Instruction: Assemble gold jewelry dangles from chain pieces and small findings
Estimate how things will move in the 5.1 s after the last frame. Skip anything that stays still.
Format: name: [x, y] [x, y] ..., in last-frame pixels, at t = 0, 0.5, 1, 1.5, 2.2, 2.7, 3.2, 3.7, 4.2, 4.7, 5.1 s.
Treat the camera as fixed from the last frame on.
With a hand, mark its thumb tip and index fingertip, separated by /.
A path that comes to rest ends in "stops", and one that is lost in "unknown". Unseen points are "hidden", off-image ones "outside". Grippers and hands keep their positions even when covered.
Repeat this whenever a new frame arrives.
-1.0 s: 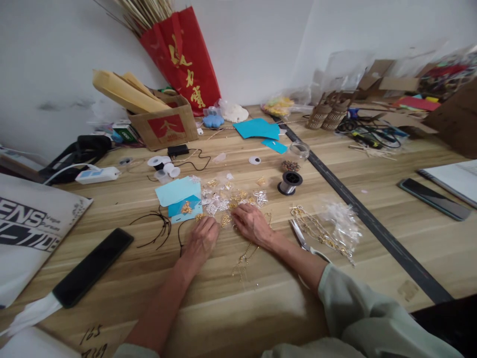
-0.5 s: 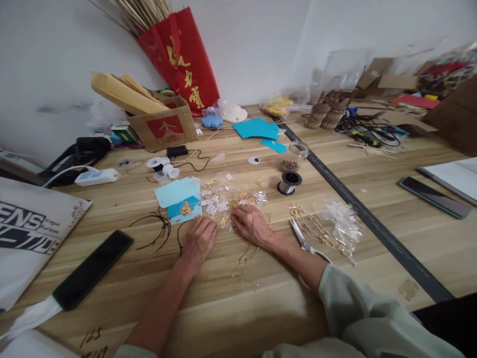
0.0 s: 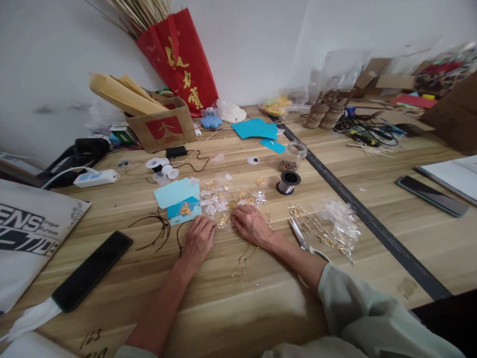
small gold chain dangle: hidden hidden hidden hidden hidden hidden [231, 244] [234, 246] [238, 246] [230, 244] [234, 232]
left hand: [215, 226]/[217, 227] [215, 226]/[217, 228] [216, 226]/[218, 228] [214, 227]/[218, 230] [219, 231]/[221, 234] [220, 233]/[223, 238] [231, 243]/[225, 241] [234, 246]/[230, 246] [235, 249]/[235, 243] [231, 244]/[230, 243] [235, 236]/[233, 239]
right hand: [233, 219]/[231, 219] [233, 219]/[232, 219] [233, 218]/[232, 219] [233, 218]/[232, 219] [233, 220]/[229, 217] [235, 219]/[228, 215] [231, 249]/[229, 245] [235, 249]/[235, 251] [246, 243]/[243, 240] [268, 194]/[264, 194] [269, 205]/[268, 208]

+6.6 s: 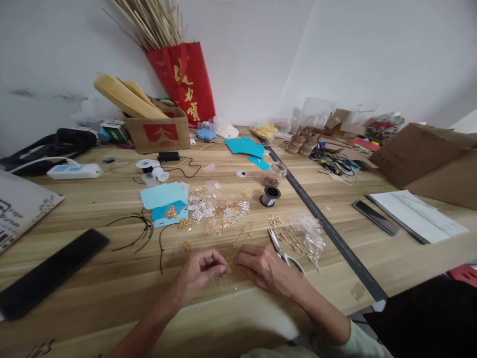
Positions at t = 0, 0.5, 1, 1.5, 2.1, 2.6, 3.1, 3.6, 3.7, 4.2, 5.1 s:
small gold chain dangle: [228, 270] [225, 268] [225, 266] [226, 264] [226, 264] [222, 263] [219, 262] [219, 264] [220, 264] [219, 274] hidden
left hand: [229, 268]/[225, 270] [226, 268]/[222, 270] [227, 267]/[223, 270] [226, 264]/[225, 269] [223, 262]/[221, 265] [219, 263]/[217, 258] [216, 259]/[213, 258] [218, 261]/[215, 262] [218, 263]/[215, 264] [211, 275]/[218, 282] [214, 283]/[216, 294]
right hand: [240, 266]/[237, 273] [257, 270]/[252, 268] [229, 263]/[224, 266] [230, 264]/[226, 263] [236, 264]/[233, 266] [230, 263]/[227, 266] [225, 262]/[225, 264] [224, 264]/[224, 267] [227, 263]/[227, 267] [231, 283]/[230, 290] [226, 284]/[224, 287]

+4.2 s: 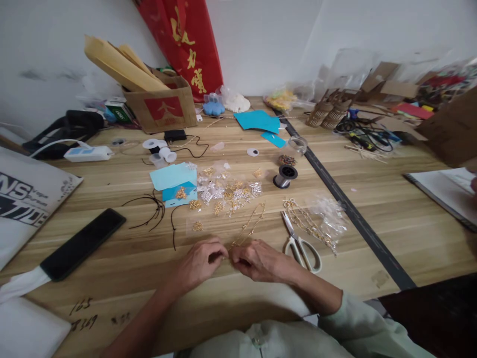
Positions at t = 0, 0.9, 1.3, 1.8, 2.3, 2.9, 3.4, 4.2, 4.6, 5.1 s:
left hand: [221, 255]/[228, 262] [224, 263]/[226, 272] [222, 262]/[224, 271] [219, 257]/[220, 264] [220, 256]/[222, 264] [228, 256]/[227, 259] [229, 256]/[228, 258] [228, 252]/[227, 256] [227, 251]/[228, 256] [228, 253]/[232, 256]
right hand: [240, 263]/[240, 269] [236, 264]/[234, 266] [232, 263]/[233, 265] [232, 262]/[230, 262] [231, 261]/[232, 263] [231, 256]/[231, 256] [232, 256]/[233, 257] [241, 244]/[239, 248] [238, 254]/[238, 255] [240, 254]/[240, 255]

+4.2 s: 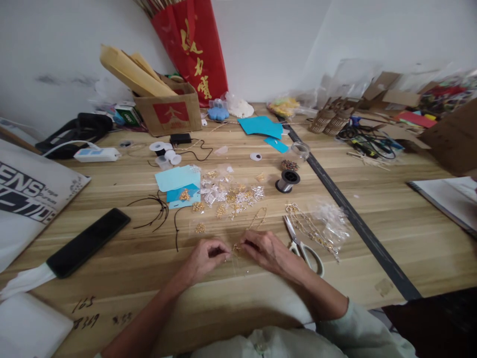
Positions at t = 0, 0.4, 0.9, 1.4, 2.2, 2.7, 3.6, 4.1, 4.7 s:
right hand: [243, 247]/[241, 251] [240, 257]/[240, 258] [242, 258]/[242, 258] [239, 257]/[240, 258] [240, 254]/[239, 254] stops

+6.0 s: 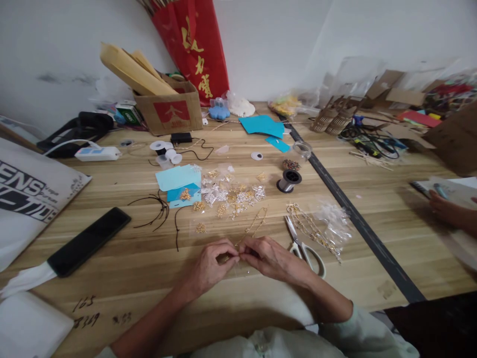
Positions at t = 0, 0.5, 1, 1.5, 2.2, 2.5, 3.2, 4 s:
left hand: [239, 257]/[239, 262] [234, 249]/[233, 253] [234, 248]/[232, 253] [232, 246]/[231, 251] [231, 246]/[230, 250] [232, 245]/[230, 251] [233, 247]/[232, 252] [238, 251]/[236, 256]
right hand: [243, 257]/[241, 258] [250, 256]/[239, 245] [245, 251]/[240, 248] [241, 253]/[242, 253] [243, 251]/[244, 257] stops

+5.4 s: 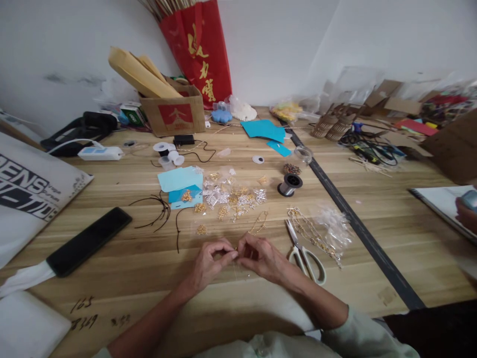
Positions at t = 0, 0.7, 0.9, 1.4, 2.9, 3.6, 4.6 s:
left hand: [239, 253]/[236, 263] [235, 249]/[236, 252] [234, 250]/[236, 249] [234, 250]/[233, 246] [234, 250]/[231, 251] [231, 250]/[230, 254] [230, 250]/[231, 254]
right hand: [237, 262]/[240, 257] [242, 251]/[242, 254] [243, 251]/[242, 254] [241, 252]/[243, 255] [241, 255]/[242, 258] stops

